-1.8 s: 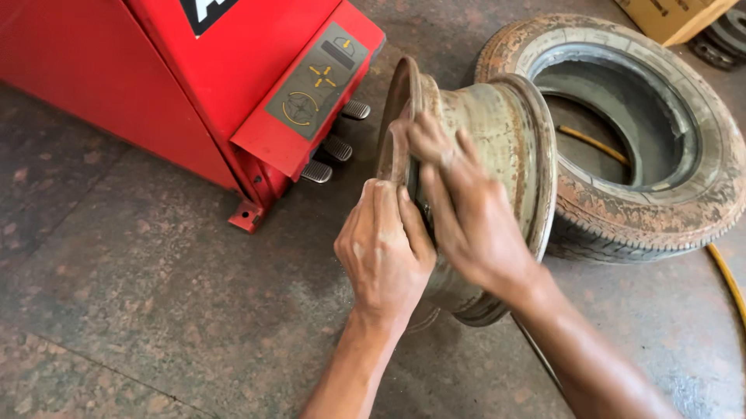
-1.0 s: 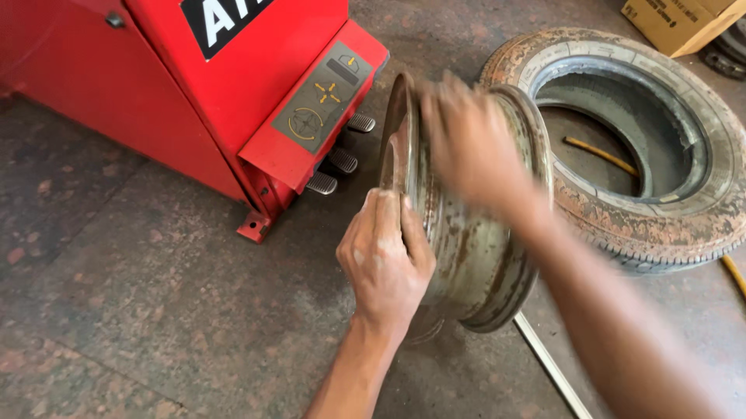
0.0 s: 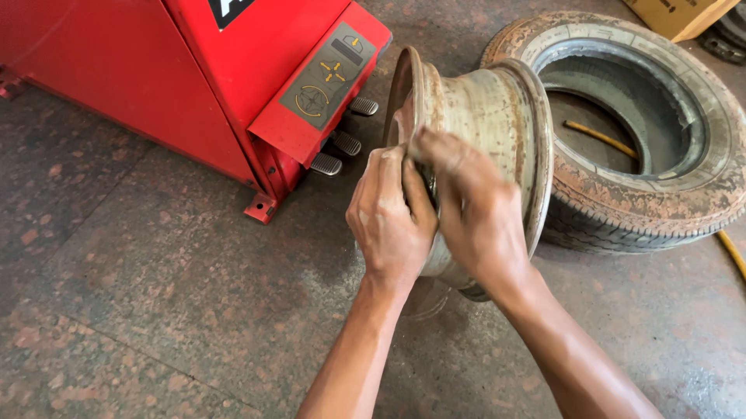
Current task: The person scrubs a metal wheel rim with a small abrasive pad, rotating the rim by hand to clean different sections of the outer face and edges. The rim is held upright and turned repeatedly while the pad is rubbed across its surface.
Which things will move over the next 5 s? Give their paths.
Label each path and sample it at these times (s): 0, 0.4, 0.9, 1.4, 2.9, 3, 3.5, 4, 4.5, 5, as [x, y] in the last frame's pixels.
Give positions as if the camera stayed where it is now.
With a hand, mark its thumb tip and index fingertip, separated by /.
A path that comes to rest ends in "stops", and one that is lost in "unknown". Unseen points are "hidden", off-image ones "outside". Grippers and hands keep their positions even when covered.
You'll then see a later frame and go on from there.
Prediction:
rusty metal wheel rim: [469, 172] [470, 169] [472, 172] [474, 163] [477, 173] [476, 173] [472, 163] [473, 163] [474, 170] [475, 155]
small brown abrasive pad: [417, 145] [411, 146] [416, 60] [406, 128] [410, 104] [405, 54] [406, 95] [405, 73] [399, 48] [423, 128]
left hand: [410, 163]/[410, 152] [408, 166]/[410, 153] [406, 166]/[407, 156] [408, 167]/[410, 162] [409, 170]/[404, 184] [411, 168]/[404, 181] [415, 163]/[406, 169] [421, 176]/[408, 181] [418, 180]/[411, 183] [414, 173]/[411, 167]
right hand: [435, 179]/[421, 139] [461, 176]/[421, 121] [467, 116]/[426, 66] [475, 143]/[409, 104] [423, 138]/[408, 113] [419, 74]/[412, 56] [427, 128]/[417, 94] [420, 119]/[399, 95] [403, 46]/[400, 50] [426, 149]/[430, 105]

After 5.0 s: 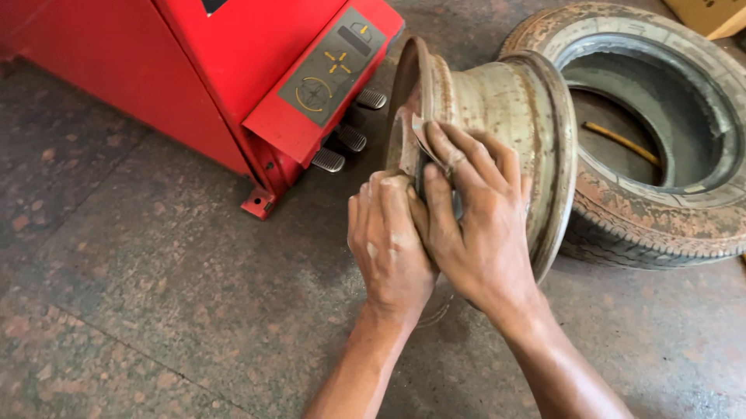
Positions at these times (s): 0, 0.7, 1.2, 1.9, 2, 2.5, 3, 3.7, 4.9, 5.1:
rusty metal wheel rim: [480, 172] [480, 173] [480, 172] [475, 167] [478, 169] [479, 187] [485, 194] [474, 180] [477, 176] [478, 187]
small brown abrasive pad: [424, 140] [403, 126] [426, 125] [424, 157] [418, 83] [510, 14] [476, 156] [413, 154] [416, 180] [411, 121]
left hand: [413, 188]/[410, 182] [429, 192]/[411, 185] [422, 184]/[418, 184] [434, 190]/[421, 187] [433, 193]/[424, 191] [441, 165]/[423, 106] [435, 86]/[425, 58] [418, 52]/[419, 56] [422, 42]/[429, 45] [428, 55]/[429, 61]
right hand: [427, 163]/[433, 114] [414, 167]/[399, 126] [435, 156]/[432, 119] [434, 168]/[426, 130] [438, 134]/[434, 103] [529, 14]/[500, 0] [487, 181]/[499, 146] [422, 212]/[425, 170] [412, 213]/[420, 169] [420, 162]/[424, 125]

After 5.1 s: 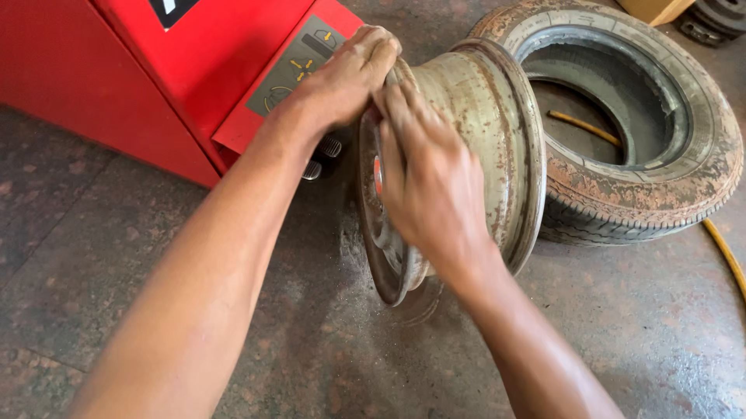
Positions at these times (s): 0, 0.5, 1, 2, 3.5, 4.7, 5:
rusty metal wheel rim: [452, 169] [448, 170] [448, 173] [435, 171] [446, 183] [443, 159] [446, 160]
small brown abrasive pad: [380, 102] [381, 148] [378, 120] [516, 106] [392, 53] [381, 132] [380, 121]
left hand: [392, 42]/[394, 50] [387, 52]/[391, 56] [392, 62]/[395, 61] [400, 240]/[393, 246] [400, 177]/[379, 133] [397, 169]/[379, 131] [399, 178]/[377, 130]
right hand: [392, 141]/[393, 106] [390, 172]/[384, 129] [387, 171]/[388, 129] [524, 118]/[528, 87] [395, 74]/[386, 65] [396, 166]/[388, 117] [401, 138]/[401, 93]

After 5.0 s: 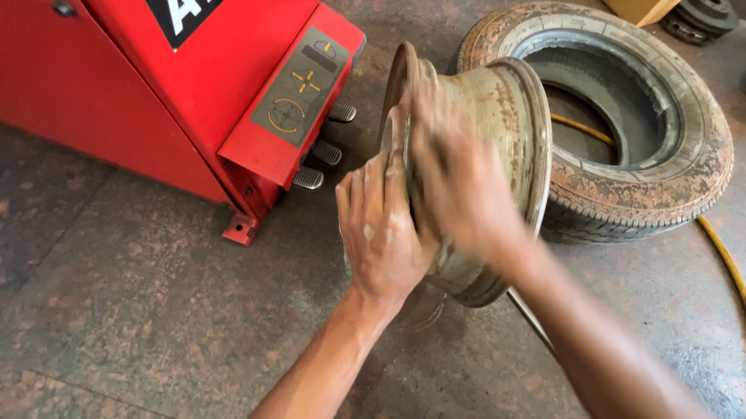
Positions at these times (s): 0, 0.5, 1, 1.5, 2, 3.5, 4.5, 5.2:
rusty metal wheel rim: [465, 177] [466, 178] [467, 178] [462, 161] [474, 205] [468, 186] [468, 175] [472, 200]
small brown abrasive pad: [400, 136] [397, 119] [422, 56] [417, 16] [404, 51] [418, 56] hidden hidden
left hand: [416, 194]/[396, 146] [413, 191]/[397, 155] [418, 196]/[399, 153] [410, 217]/[384, 170] [429, 175]/[402, 134] [424, 191]/[410, 173] [424, 193]/[411, 172] [428, 243]/[414, 226]
right hand: [419, 153]/[418, 108] [416, 142]/[403, 103] [437, 77]/[437, 75] [425, 14]/[428, 33] [408, 50]/[404, 42] [433, 122]/[425, 89] [440, 158]/[432, 113] [431, 94]/[445, 99]

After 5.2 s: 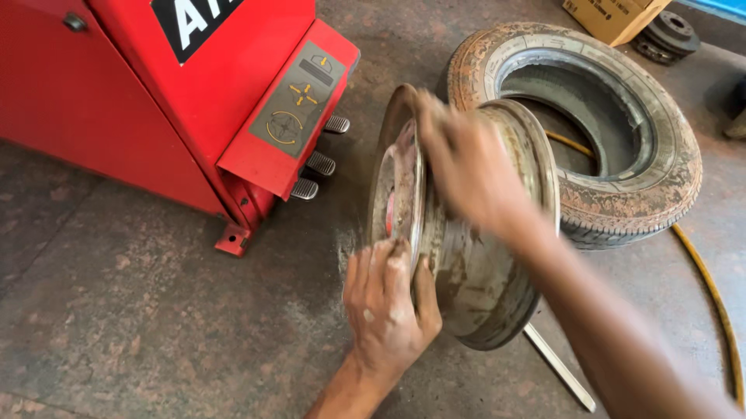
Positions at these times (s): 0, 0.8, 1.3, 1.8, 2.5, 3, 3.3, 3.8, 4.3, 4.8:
small brown abrasive pad: hidden hidden [363, 270] [554, 230] [527, 155] [535, 186] [527, 117] [521, 135] [518, 269] [506, 277]
left hand: [423, 260]/[409, 244] [426, 286]/[409, 266] [420, 310]/[406, 282] [454, 218]/[404, 158] [437, 141]/[407, 92] [435, 140]/[410, 93] [437, 146]/[409, 95] [431, 145]/[403, 93] [429, 117]/[420, 99] [423, 126]/[409, 115]
right hand: [422, 118]/[433, 120] [422, 178]/[400, 150] [391, 299]/[366, 253] [575, 235]/[556, 225] [524, 149]/[535, 157] [533, 191]/[554, 196] [522, 128]/[553, 126] [511, 135]/[526, 140] [498, 264]/[520, 264] [488, 274]/[512, 271]

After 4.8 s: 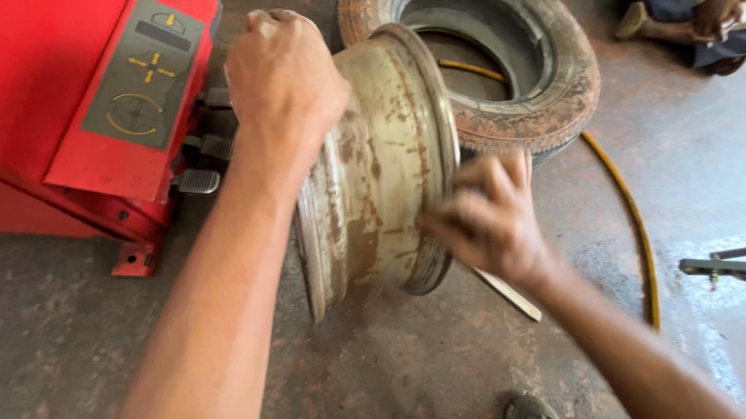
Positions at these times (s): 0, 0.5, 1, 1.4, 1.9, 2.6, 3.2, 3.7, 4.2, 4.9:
rusty metal wheel rim: [373, 169] [363, 140] [371, 169] [375, 157] [375, 136] [360, 152] [363, 144] [360, 144] [359, 150] [373, 158]
small brown abrasive pad: [431, 221] [401, 29] [417, 57] [429, 71] [433, 68] [458, 195] [446, 223] [426, 104] [415, 115] [379, 20]
left hand: [310, 76]/[292, 67] [329, 214]/[304, 205] [305, 100]/[288, 109] [312, 63]/[280, 70] [333, 186]/[296, 174] [310, 105]/[299, 130] [312, 98]/[305, 123] [314, 97]/[300, 119] [317, 103]/[291, 107] [330, 128]/[305, 135]
right hand: [413, 224]/[435, 214] [388, 33]/[404, 23] [407, 55]/[421, 62] [424, 71]/[429, 87] [423, 69]/[433, 73] [449, 198]/[458, 192] [434, 208]/[456, 184] [426, 143]/[436, 134] [401, 114]/[416, 117] [378, 27]/[387, 11]

